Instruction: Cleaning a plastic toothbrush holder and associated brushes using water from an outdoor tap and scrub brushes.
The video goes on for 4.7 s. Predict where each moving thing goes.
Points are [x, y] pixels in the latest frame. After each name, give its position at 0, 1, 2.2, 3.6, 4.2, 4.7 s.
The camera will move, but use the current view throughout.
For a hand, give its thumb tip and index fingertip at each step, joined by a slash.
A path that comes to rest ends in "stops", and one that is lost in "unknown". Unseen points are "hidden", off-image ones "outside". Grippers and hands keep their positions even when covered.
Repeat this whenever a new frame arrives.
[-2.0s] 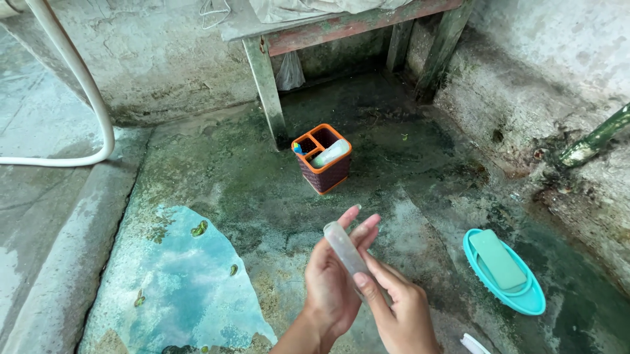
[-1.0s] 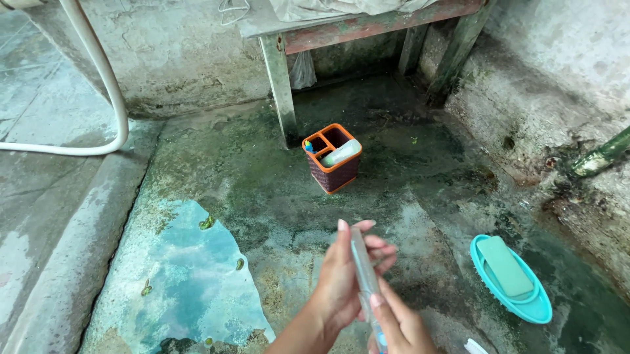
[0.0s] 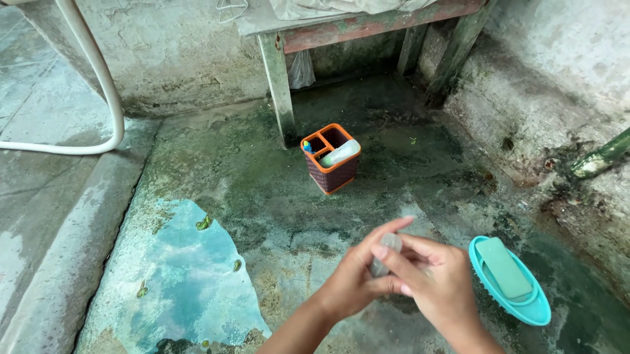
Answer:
clear plastic toothbrush case: [386, 254] [379, 248] [377, 239] [383, 247] [375, 241] [373, 239]
left hand: [412, 291]/[409, 219] [407, 265]/[401, 221] [401, 254]/[390, 220] [400, 257]/[393, 223] [395, 252]/[386, 221] [398, 252]/[386, 223]
right hand: [386, 251]/[382, 244] [391, 238]/[382, 238] [391, 238]/[376, 226] [389, 228]/[379, 224] [380, 220]/[378, 213] [379, 219]/[368, 219]

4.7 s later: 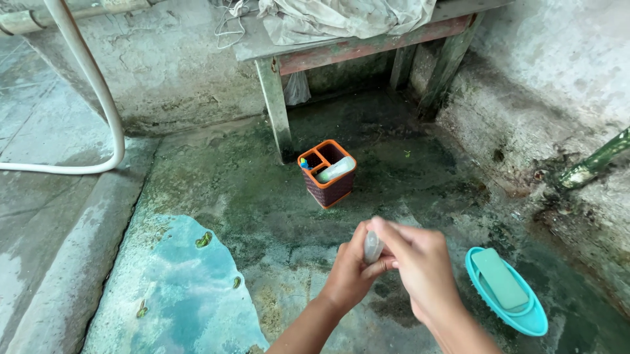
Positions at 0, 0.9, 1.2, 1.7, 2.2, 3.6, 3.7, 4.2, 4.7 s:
clear plastic toothbrush case: [373, 247] [374, 245] [376, 247] [377, 249] [384, 253] [366, 260] [369, 262] [375, 269] [378, 271]
left hand: [399, 259]/[386, 231] [404, 261]/[392, 229] [404, 263]/[392, 230] [405, 265]/[395, 235] [406, 270]/[395, 235] [393, 287]/[395, 269] [395, 290]/[395, 276] [398, 298]/[397, 285] [401, 300]/[396, 287]
right hand: [379, 227]/[368, 227] [389, 228]/[378, 232] [395, 235]/[379, 234] [395, 236]/[380, 233] [399, 233]/[387, 235] [384, 247]/[378, 251] [382, 252]/[380, 256] [384, 256]/[385, 265] [380, 254]/[393, 265]

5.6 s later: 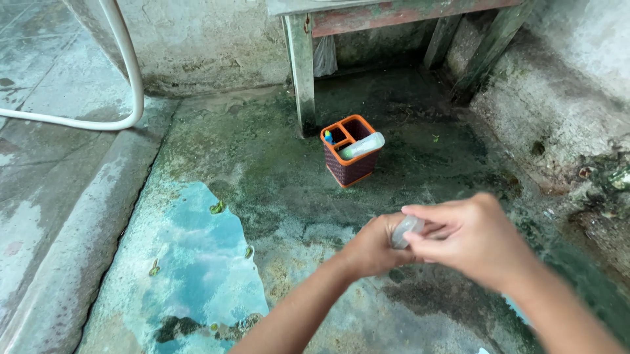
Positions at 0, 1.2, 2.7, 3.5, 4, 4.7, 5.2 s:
clear plastic toothbrush case: [407, 231] [373, 246] [363, 255] [370, 262] [327, 236] [324, 235] [334, 245]
turquoise scrub brush with green block on top: [516, 308] [516, 308] [516, 308] [519, 282] [397, 285] [381, 304] [506, 280]
left hand: [430, 263]/[429, 238] [368, 222]/[391, 226] [344, 213]/[349, 216] [358, 232]/[372, 241] [313, 223]/[327, 231] [303, 221]/[321, 226] [319, 218]/[328, 230]
right hand: [411, 243]/[403, 219] [376, 272]/[388, 230] [400, 304]/[398, 273] [486, 280]/[521, 234] [382, 259]/[398, 228] [384, 259]/[383, 253] [473, 257]/[504, 229]

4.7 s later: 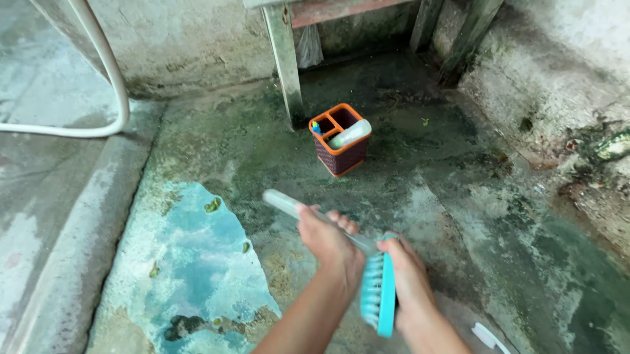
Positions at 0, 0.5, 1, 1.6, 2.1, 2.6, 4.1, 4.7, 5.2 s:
clear plastic toothbrush case: [320, 221] [330, 231] [328, 233] [339, 241] [337, 233] [343, 223] [367, 266] [361, 264] [343, 201]
turquoise scrub brush with green block on top: [380, 285] [504, 253] stops
left hand: [298, 209]/[316, 213] [314, 205]/[323, 216] [317, 206]/[325, 219] [337, 217]/[339, 225] [338, 209]/[337, 217] [349, 202]/[359, 198] [365, 289]/[358, 272] [366, 280]/[356, 269] [341, 211]/[360, 215]
right hand: [381, 241]/[381, 235] [470, 232]/[500, 202] [377, 256]/[370, 242] [378, 255]/[371, 254] [378, 258]/[373, 252] [360, 268]/[362, 235] [384, 275]/[380, 261] [376, 267]/[372, 251] [363, 263]/[370, 243]

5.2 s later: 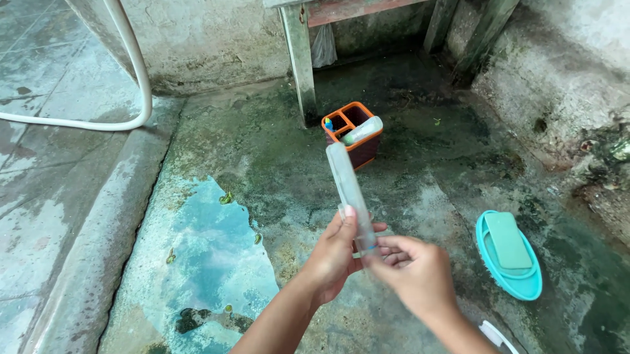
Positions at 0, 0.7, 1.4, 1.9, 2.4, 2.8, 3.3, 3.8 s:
clear plastic toothbrush case: [351, 200] [362, 191] [350, 191] [355, 201] [357, 207] [339, 202] [354, 206] [338, 203]
left hand: [349, 209]/[368, 213] [372, 214]/[374, 201] [368, 217]/[357, 207] [366, 228]/[353, 221] [368, 235]/[353, 225] [361, 226]/[348, 219] [366, 237]/[349, 227] [356, 228]/[341, 219]
right hand: [370, 260]/[376, 241] [400, 272]/[388, 256] [387, 257]/[383, 251] [383, 255]/[374, 259] [380, 255]/[370, 256] [390, 256]/[377, 250] [383, 259]/[375, 263] [395, 256]/[388, 263]

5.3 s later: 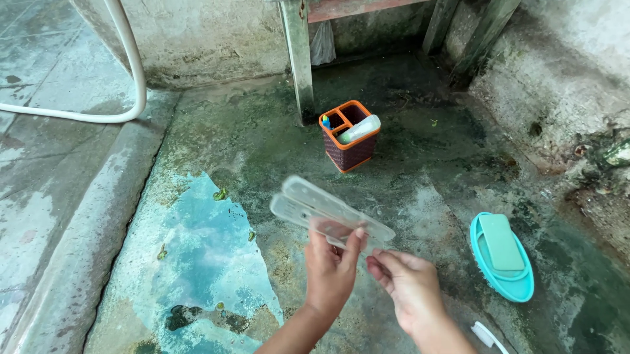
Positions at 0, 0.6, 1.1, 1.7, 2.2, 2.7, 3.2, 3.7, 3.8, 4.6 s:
clear plastic toothbrush case: [330, 214] [343, 219] [342, 211] [345, 222] [384, 268] [387, 268] [384, 262] [373, 245] [374, 246] [380, 273]
left hand: [358, 230]/[339, 225] [362, 247]/[345, 231] [360, 236]/[343, 219] [360, 242]/[348, 227] [386, 294]/[382, 264] [389, 300]/[383, 274] [387, 290]/[383, 263] [370, 241]/[390, 249] [371, 242]/[393, 248] [376, 260]/[390, 292]
right hand: [381, 254]/[374, 255] [384, 262]/[383, 261] [374, 265]/[369, 269] [389, 256]/[380, 249] [383, 233]/[381, 237] [390, 225]/[382, 225] [391, 234]/[385, 227] [372, 279]/[384, 246] [371, 277]/[385, 239] [413, 214]/[397, 207]

